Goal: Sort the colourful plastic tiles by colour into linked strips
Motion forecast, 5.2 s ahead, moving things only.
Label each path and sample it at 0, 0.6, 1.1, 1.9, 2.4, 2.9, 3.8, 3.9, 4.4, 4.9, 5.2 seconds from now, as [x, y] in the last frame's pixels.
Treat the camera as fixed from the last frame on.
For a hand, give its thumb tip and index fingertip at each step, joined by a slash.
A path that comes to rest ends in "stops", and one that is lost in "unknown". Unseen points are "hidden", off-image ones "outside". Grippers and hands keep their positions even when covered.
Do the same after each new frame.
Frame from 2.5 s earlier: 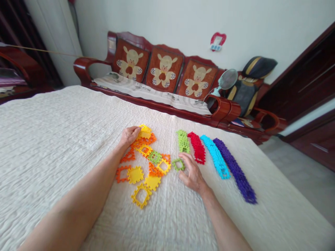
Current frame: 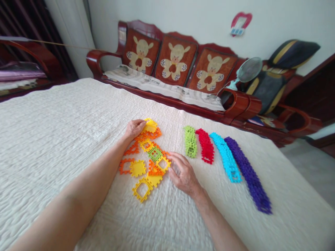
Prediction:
green window tile: [155, 154] [153, 153] [182, 168] [185, 166] [191, 155] stops
yellow square frame tile: [142, 190] [142, 190] [142, 190] [142, 190] [142, 190] [142, 190] [142, 190] [142, 190] [139, 188] [133, 158] [133, 159]
solid yellow square tile: [154, 178] [154, 178] [154, 178] [154, 178] [154, 178] [154, 178] [154, 178] [154, 178] [152, 178] [148, 175] [147, 171]
solid yellow square tile: [138, 168] [138, 168] [138, 168] [138, 168] [138, 168] [138, 168] [138, 168] [136, 168] [136, 168] [131, 154] [129, 154]
yellow arch frame tile: [163, 164] [163, 164] [163, 164] [163, 164] [163, 164] [163, 164] [154, 157] [153, 156] [150, 157] [149, 153] [149, 150]
yellow window tile: [147, 145] [147, 145] [147, 145] [147, 145] [147, 145] [147, 145] [147, 145] [143, 145] [135, 142] stops
orange lattice triangle tile: [154, 169] [154, 169] [154, 169] [154, 169] [154, 169] [154, 169] [146, 164] [143, 162] [142, 162] [142, 153] [141, 153]
left hand: [145, 123]/[146, 125] [145, 123]/[147, 125] [145, 123]/[147, 124] [146, 124]/[146, 124] [145, 124]/[146, 124] [145, 124]/[147, 124] [140, 119]/[144, 120] [140, 118]/[143, 120] [136, 116]/[139, 118] [133, 114]/[138, 115] [133, 114]/[137, 116]
right hand: [171, 168]/[167, 158] [150, 156]/[152, 145] [186, 163]/[181, 161] [184, 170]/[183, 156] [192, 160]/[190, 147] [191, 161]/[189, 149] [151, 157]/[155, 144] [147, 152]/[151, 138] [145, 196]/[147, 161] [139, 163]/[142, 143] [146, 154]/[150, 138]

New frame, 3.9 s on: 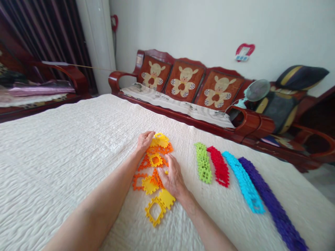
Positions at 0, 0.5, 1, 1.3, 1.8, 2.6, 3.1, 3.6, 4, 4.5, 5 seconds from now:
yellow square frame tile: [155, 211] [152, 208] [147, 174] stops
solid yellow square tile: [166, 198] [166, 197] [162, 193] [161, 189] stops
solid yellow square tile: [150, 185] [150, 184] [145, 169] stops
yellow arch frame tile: [165, 172] [163, 174] [162, 169] [162, 166] [158, 166] stops
orange lattice triangle tile: [157, 178] [157, 179] [156, 168] [155, 168] stops
yellow plastic tile: [163, 141] [163, 141] [163, 141] [163, 141] [163, 141] [163, 141] [164, 141] [162, 138] [163, 138] [163, 138] [157, 135]
yellow toothed tile: [155, 143] [155, 143] [155, 143] [155, 143] [155, 143] [155, 143] [155, 139] [155, 135] [154, 134] hidden hidden
left hand: [153, 133]/[156, 134] [151, 131]/[153, 132] [148, 128]/[151, 130] [148, 129]/[151, 130] [148, 129]/[151, 130] [157, 135]/[156, 134] [165, 148]/[166, 138] [156, 140]/[157, 131] [153, 139]/[155, 129] [156, 135]/[162, 131] [153, 135]/[156, 137]
right hand: [161, 168]/[165, 154] [157, 218]/[162, 178] [152, 179]/[156, 158] [160, 170]/[164, 154] [172, 165]/[168, 161] [181, 165]/[174, 165] [181, 166]/[174, 166] stops

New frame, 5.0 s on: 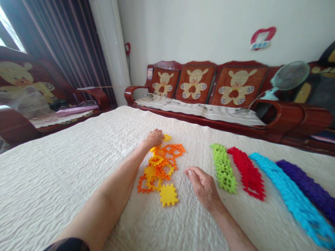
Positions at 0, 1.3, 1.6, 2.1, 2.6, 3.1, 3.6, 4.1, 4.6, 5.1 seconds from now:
orange triangle tile: hidden [184, 143] [184, 143] [184, 143] [184, 143] [197, 145] [196, 145] [196, 145] [191, 142] [194, 142]
orange triangle tile: hidden [172, 162] [172, 163] [184, 140] [184, 142] [195, 143] stops
left hand: [162, 138]/[166, 140] [169, 164]/[171, 156] [170, 164]/[169, 160] [179, 141]/[180, 142] [181, 147]/[183, 140] [192, 146]/[194, 141] [159, 129]/[162, 127] [152, 135]/[156, 134] stops
right hand: [190, 170]/[184, 171] [190, 171]/[185, 172] [190, 171]/[185, 171] [190, 171]/[185, 172] [190, 171]/[185, 173] [193, 170]/[188, 175] [193, 169]/[188, 173] [191, 171]/[187, 176] [192, 153]/[186, 148] [196, 144]/[192, 144]

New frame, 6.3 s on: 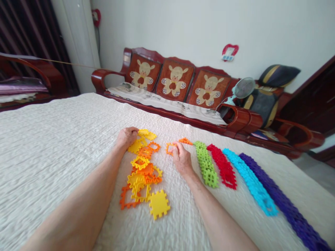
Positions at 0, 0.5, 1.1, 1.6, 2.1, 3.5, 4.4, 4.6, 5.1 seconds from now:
orange round-hole tile: [171, 149] [173, 150] [172, 150] [174, 151] [184, 142] [185, 143] [185, 143] [185, 143] hidden
orange square frame tile: [154, 147] [154, 147] [154, 147] [154, 147] [154, 147] [164, 148] [166, 151] [167, 151] [183, 143]
right hand: [175, 147]/[172, 143] [175, 152]/[174, 141] [168, 152]/[171, 144] [172, 154]/[173, 145] [185, 145]/[185, 136] [167, 146]/[162, 141] [170, 156]/[161, 147] [167, 155]/[164, 143] [183, 145]/[180, 136]

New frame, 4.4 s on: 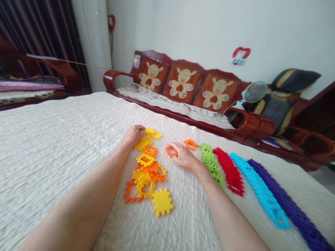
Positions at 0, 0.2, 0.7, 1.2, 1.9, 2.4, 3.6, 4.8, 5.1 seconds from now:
orange square frame tile: [172, 151] [172, 151] [189, 144] [190, 145] [190, 146] [190, 146] hidden hidden hidden
orange window tile: [150, 151] [150, 151] [150, 151] [150, 151] [155, 154] [160, 156] [189, 147] stops
solid orange square tile: [151, 167] [151, 167] [151, 167] [151, 167] [151, 167] [151, 167] [151, 167] [149, 165] [166, 155]
right hand: [175, 156]/[166, 147] [172, 156]/[169, 143] [188, 147]/[186, 137] [191, 148]/[188, 138] [160, 160]/[149, 153] [162, 161]/[156, 150] [190, 151]/[187, 142] [155, 170]/[152, 160] [173, 157]/[170, 160]

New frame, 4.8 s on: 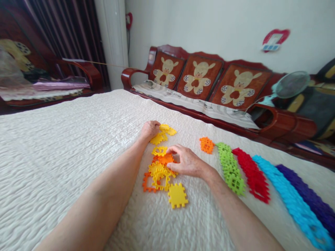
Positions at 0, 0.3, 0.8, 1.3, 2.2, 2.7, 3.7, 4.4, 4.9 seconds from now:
solid orange square tile: [166, 159] [182, 151] [185, 153] [198, 149] [211, 148] stops
orange lattice triangle tile: [176, 168] [176, 168] [176, 168] [176, 168] [176, 168] [176, 164] [186, 155] stops
right hand: [171, 164]/[167, 155] [188, 154]/[185, 156] [186, 159]/[185, 150] [197, 155]/[193, 144] [189, 161]/[183, 153] [174, 175]/[170, 163] [185, 160]/[183, 155] [186, 158]/[185, 154] [185, 157]/[181, 151]

